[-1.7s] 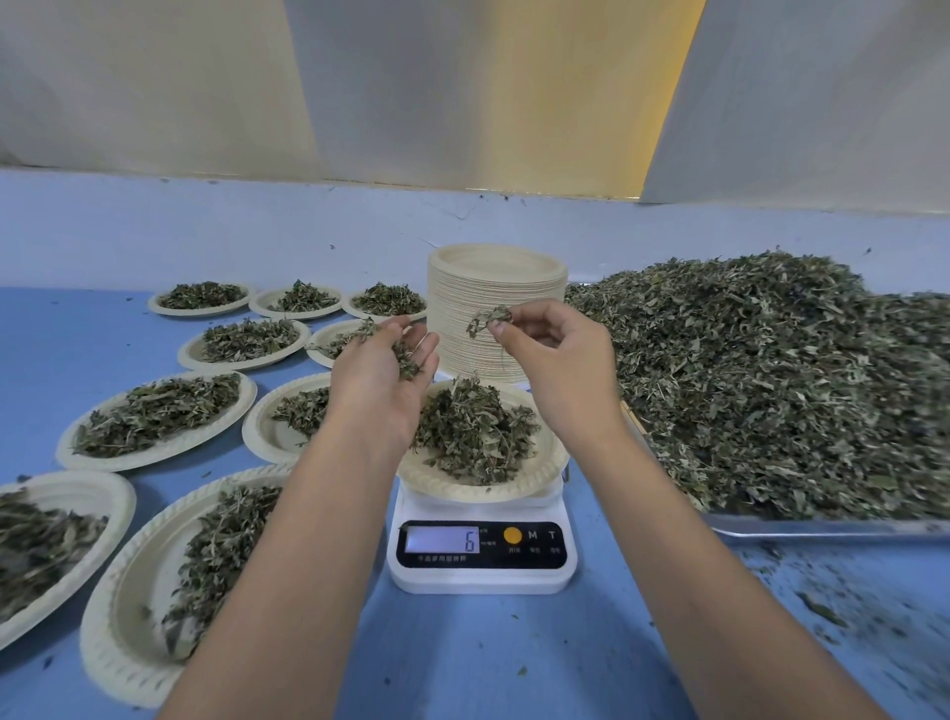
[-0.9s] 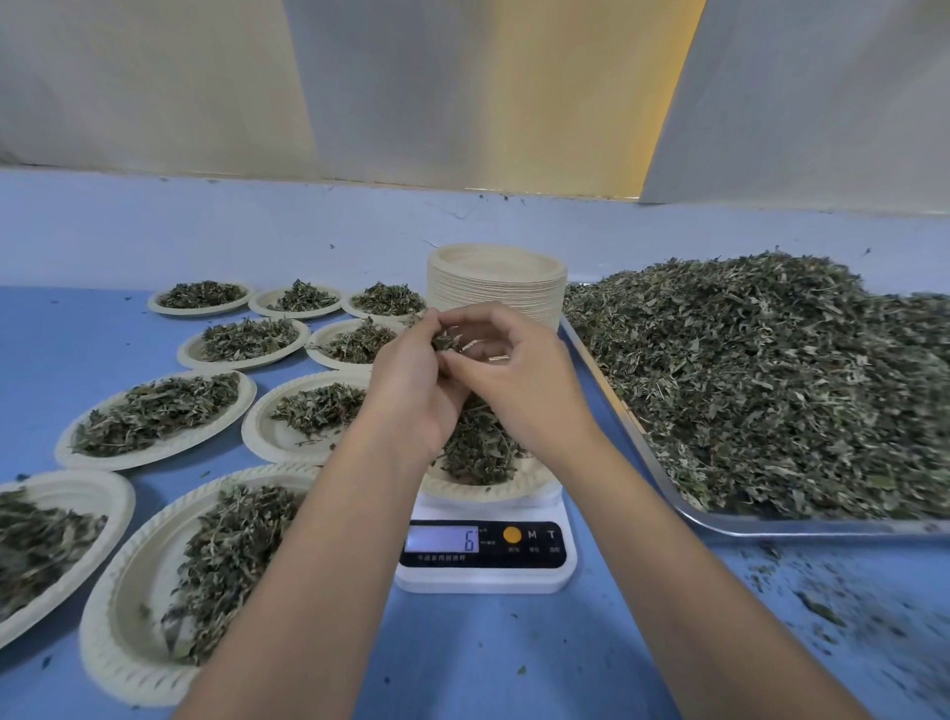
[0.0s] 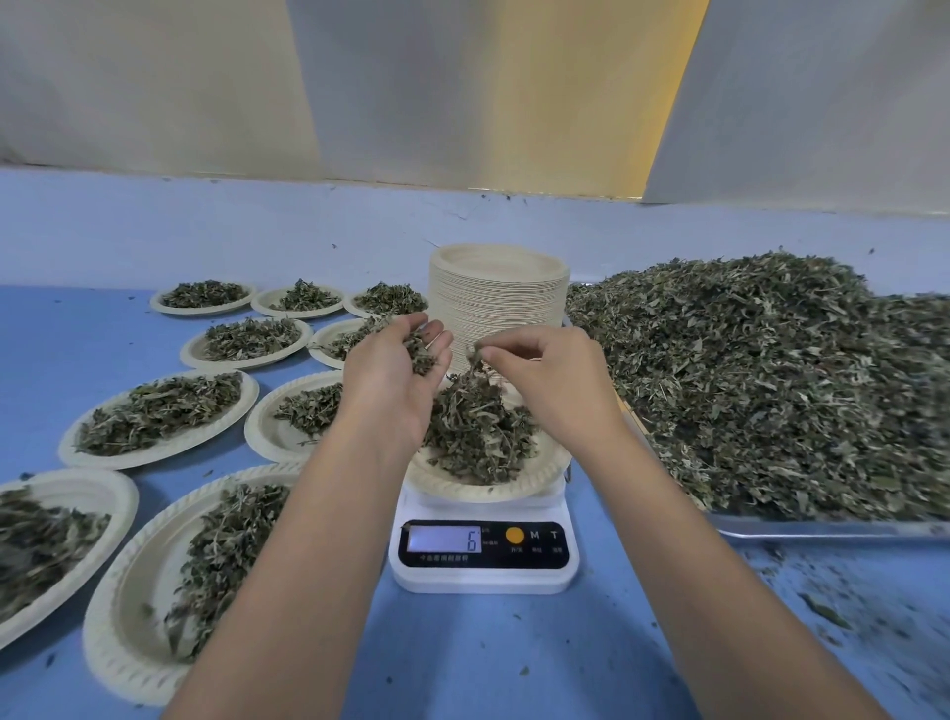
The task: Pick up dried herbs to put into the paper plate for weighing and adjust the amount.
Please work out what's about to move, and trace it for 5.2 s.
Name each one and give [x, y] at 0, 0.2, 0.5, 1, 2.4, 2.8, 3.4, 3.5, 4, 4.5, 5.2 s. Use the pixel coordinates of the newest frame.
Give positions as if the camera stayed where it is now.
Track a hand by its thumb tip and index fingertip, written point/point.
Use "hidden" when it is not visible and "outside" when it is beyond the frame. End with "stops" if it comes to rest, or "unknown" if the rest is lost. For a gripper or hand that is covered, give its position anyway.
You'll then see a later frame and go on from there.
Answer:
paper plate: [484, 445] [484, 445] [484, 445] [484, 445] [484, 445] [484, 445] [484, 445] [484, 445] [484, 445] [484, 445] [443, 412]
handful of dried herbs: [417, 352] [418, 351] [419, 351] [455, 341] [663, 365] hidden hidden hidden hidden hidden hidden
left hand: [407, 322]/[430, 318] [407, 321]/[430, 320] [414, 321]/[433, 319] [445, 312]/[468, 316] [677, 384]/[683, 356] [710, 386]/[752, 398] [690, 397]/[690, 358] [693, 400]/[711, 365] [627, 380]/[665, 358] [360, 373]/[371, 344] [367, 410]/[369, 403]
right hand: [482, 345]/[473, 341] [489, 341]/[481, 326] [500, 334]/[487, 316] [440, 356]/[438, 328] [686, 356]/[663, 355] [701, 353]/[687, 345] [692, 374]/[679, 345] [694, 366]/[676, 342] [647, 355]/[630, 337] [559, 370]/[542, 376] [520, 385]/[503, 352]

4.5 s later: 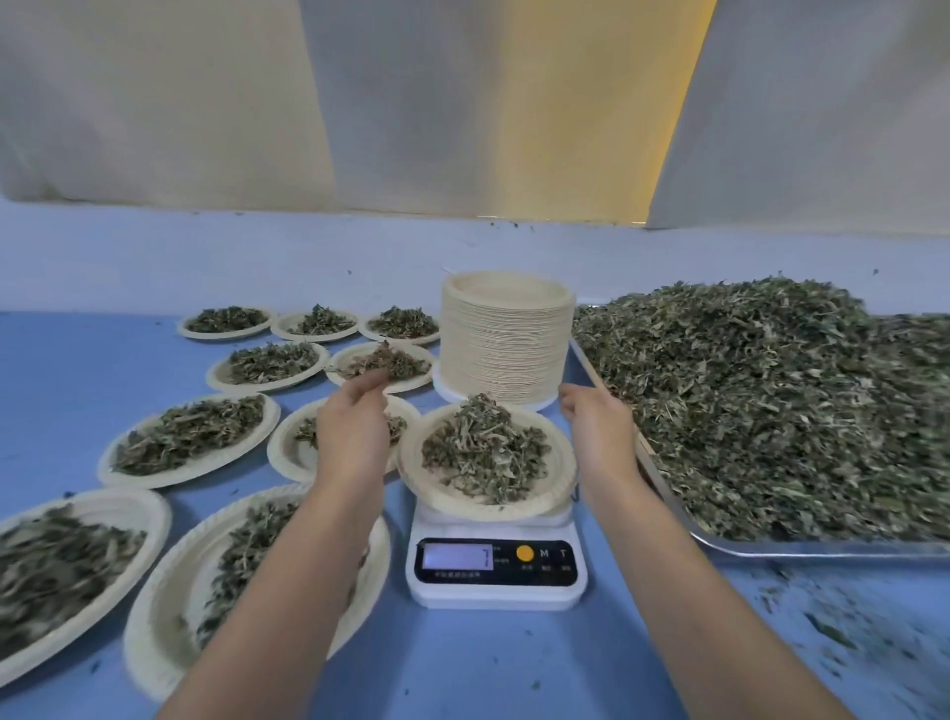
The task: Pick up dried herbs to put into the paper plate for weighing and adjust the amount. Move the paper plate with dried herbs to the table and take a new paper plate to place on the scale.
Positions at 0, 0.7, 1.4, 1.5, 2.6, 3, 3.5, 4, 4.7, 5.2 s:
paper plate: [487, 460] [460, 435] [267, 345] [219, 332] [157, 370] stops
paper plate: [509, 291] [509, 291] [509, 291] [509, 291] [509, 291] [509, 291] [509, 291] [508, 287] [507, 284] [468, 276]
left hand: [377, 396]/[388, 369] [383, 432]/[386, 425] [193, 357]/[188, 359] [155, 348]/[153, 350] [133, 380]/[136, 383] [223, 344]/[233, 334] [416, 344]/[430, 321] [431, 360]/[445, 337] [437, 361]/[452, 341] [414, 306]/[416, 323]
right hand: [566, 392]/[550, 398] [529, 407]/[512, 375] [340, 322]/[334, 319] [319, 319]/[314, 329] [290, 334]/[301, 340] [321, 322]/[308, 320] [500, 294]/[485, 288] [507, 305]/[489, 307] [508, 294]/[490, 293] [467, 346]/[448, 335]

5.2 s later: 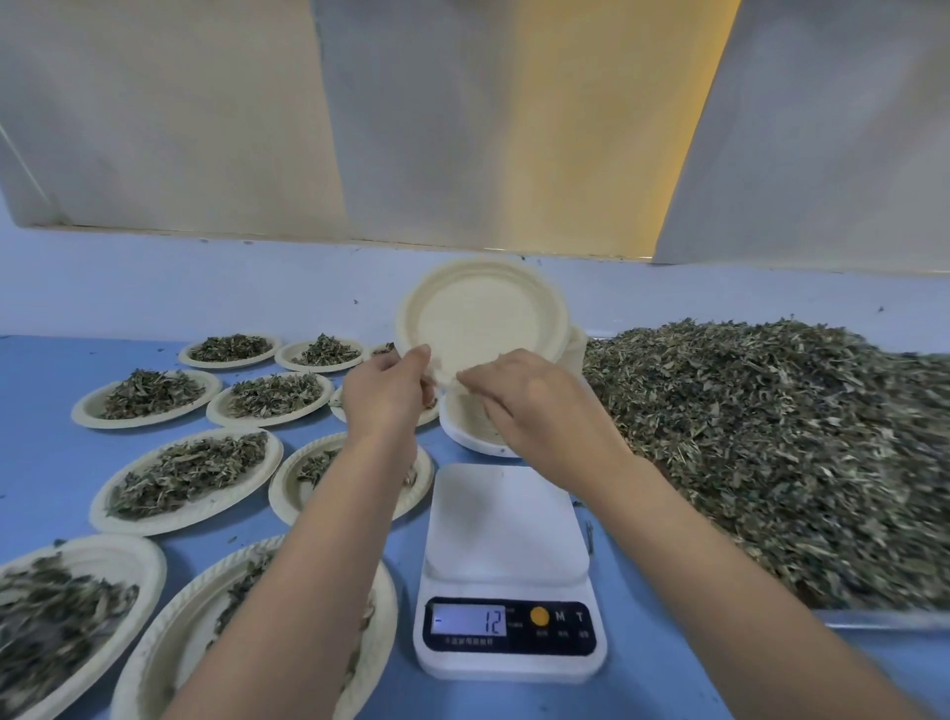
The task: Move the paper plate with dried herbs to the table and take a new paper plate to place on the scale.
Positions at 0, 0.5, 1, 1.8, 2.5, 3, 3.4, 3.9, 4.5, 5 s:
paper plate: [482, 322] [512, 462] [504, 499] [510, 509] stops
small bunch of dried herbs: hidden hidden hidden hidden hidden hidden hidden hidden [682, 445] [526, 419]
left hand: [425, 348]/[428, 366] [422, 424]/[432, 444] [392, 445]/[420, 474] [460, 425]/[461, 452] [607, 438]/[613, 462] [622, 436]/[649, 459] [606, 426]/[641, 444] [603, 429]/[638, 443] [566, 401]/[603, 414] [457, 373]/[495, 380]
right hand: [480, 392]/[460, 379] [590, 418]/[574, 427] [582, 455]/[572, 475] [684, 437]/[652, 433] [672, 491]/[649, 492] [654, 456]/[670, 420] [624, 443]/[618, 433] [634, 455]/[625, 443] [687, 412]/[680, 405] [505, 394]/[493, 384]

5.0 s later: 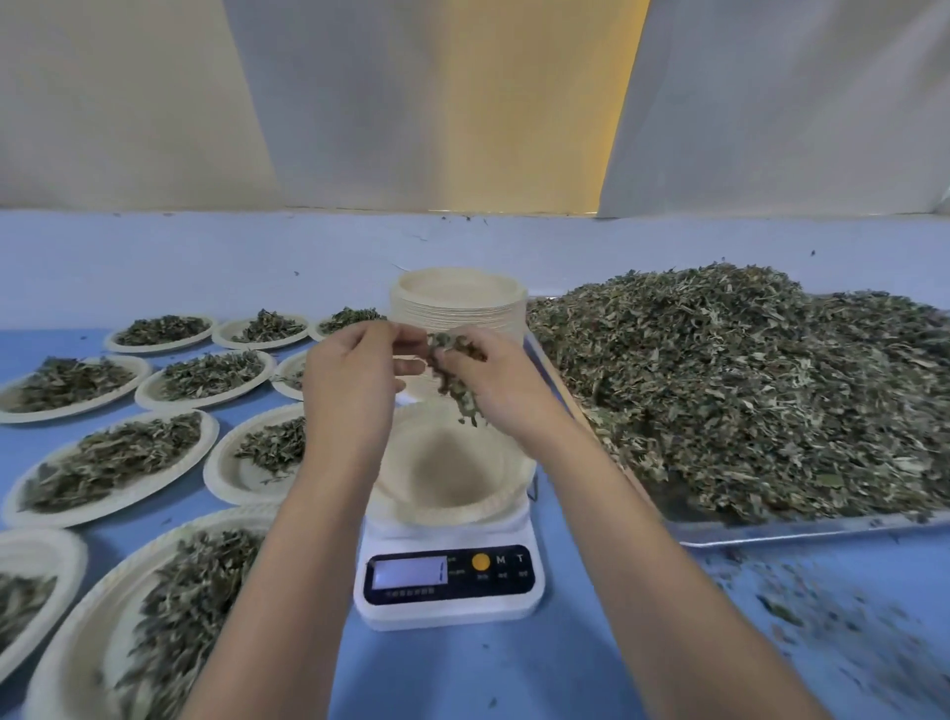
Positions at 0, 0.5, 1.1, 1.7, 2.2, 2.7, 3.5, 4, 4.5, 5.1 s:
small bunch of dried herbs: [456, 371] [435, 442] stops
left hand: [382, 330]/[421, 334] [389, 328]/[429, 335] [386, 332]/[422, 339] [387, 336]/[425, 345] [408, 339]/[444, 349] [525, 341]/[562, 352] [530, 333]/[563, 340] [528, 337]/[563, 345] [531, 340]/[566, 348] [544, 341]/[577, 352]
right hand: [439, 350]/[427, 341] [419, 368]/[417, 393] [443, 339]/[427, 357] [427, 350]/[413, 395] [490, 343]/[465, 349] [629, 450]/[637, 494] [577, 381]/[566, 350] [577, 368]/[583, 371] [570, 391]/[565, 381] [567, 388]/[571, 385]

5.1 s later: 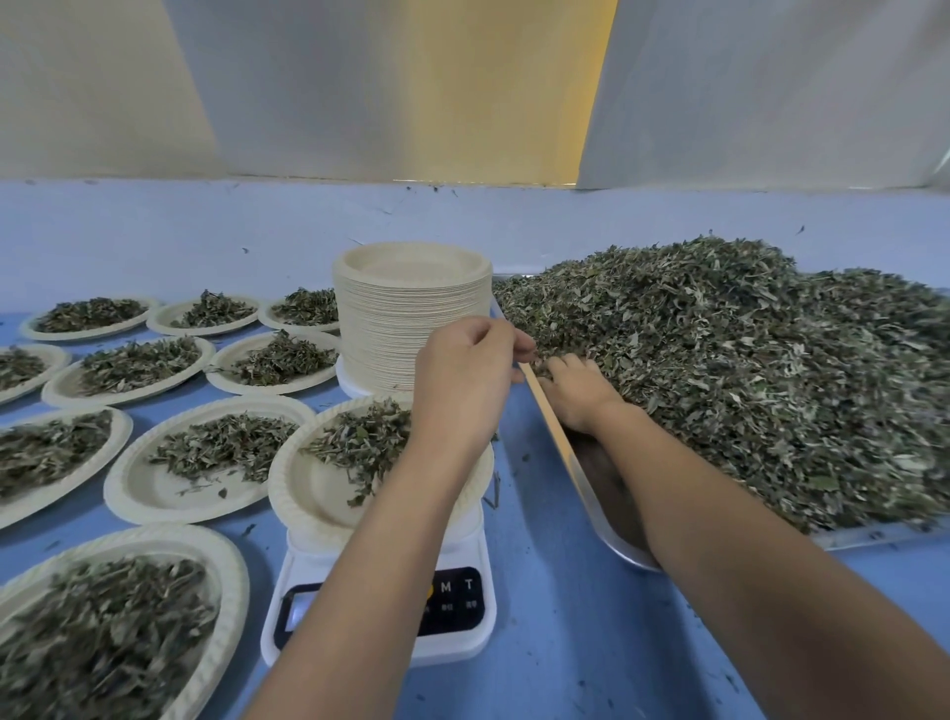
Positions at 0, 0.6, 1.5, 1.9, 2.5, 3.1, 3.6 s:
handful of dried herbs: hidden hidden [517, 299] [376, 354] [359, 327] [370, 343] [366, 335]
left hand: [500, 327]/[538, 340] [492, 327]/[531, 340] [342, 315]/[368, 302] [320, 305]/[346, 299] [318, 290]/[348, 293] [317, 288]/[351, 293] [312, 268]/[354, 271]
right hand: [538, 376]/[544, 373] [544, 380]/[553, 378] [536, 237]/[510, 239] [376, 286]/[366, 316] [312, 313]/[288, 318] [336, 332]/[308, 316] [336, 315]/[308, 296]

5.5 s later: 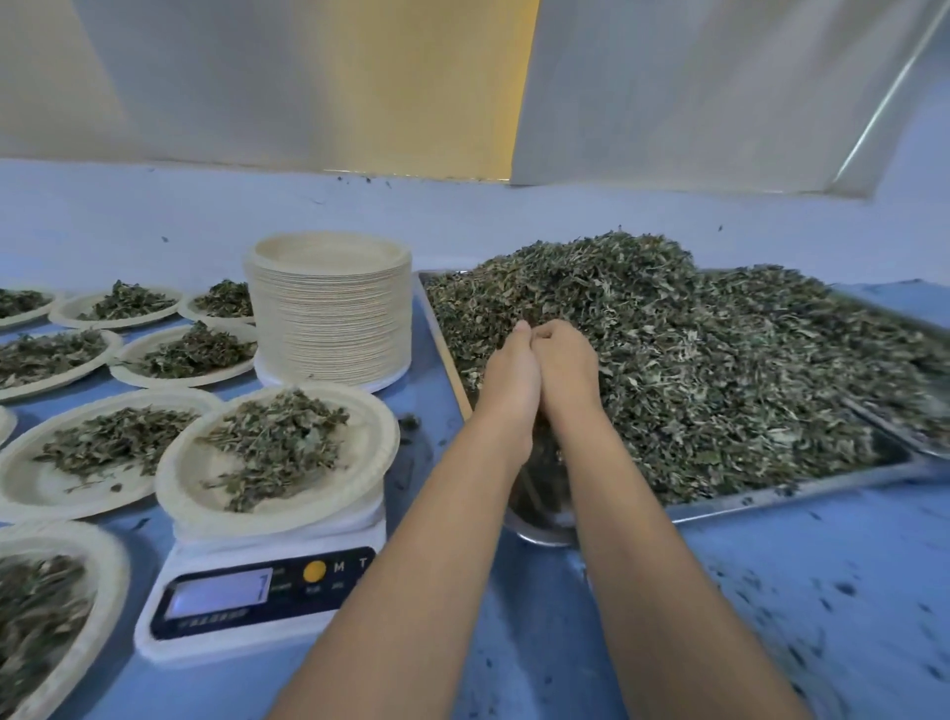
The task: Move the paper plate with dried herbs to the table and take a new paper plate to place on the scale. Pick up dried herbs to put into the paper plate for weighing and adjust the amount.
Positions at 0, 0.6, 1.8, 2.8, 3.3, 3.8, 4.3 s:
paper plate: [279, 459] [279, 459] [287, 456] outside outside outside outside
small bunch of dried herbs: [276, 445] [276, 445] [277, 446] outside outside outside outside
left hand: [528, 327]/[559, 349] [514, 346]/[515, 357] [170, 406]/[185, 375] outside outside outside outside
right hand: [532, 340]/[515, 346] [539, 352]/[516, 335] [385, 371]/[371, 356] [153, 347]/[106, 307] outside outside [44, 336]/[16, 321]

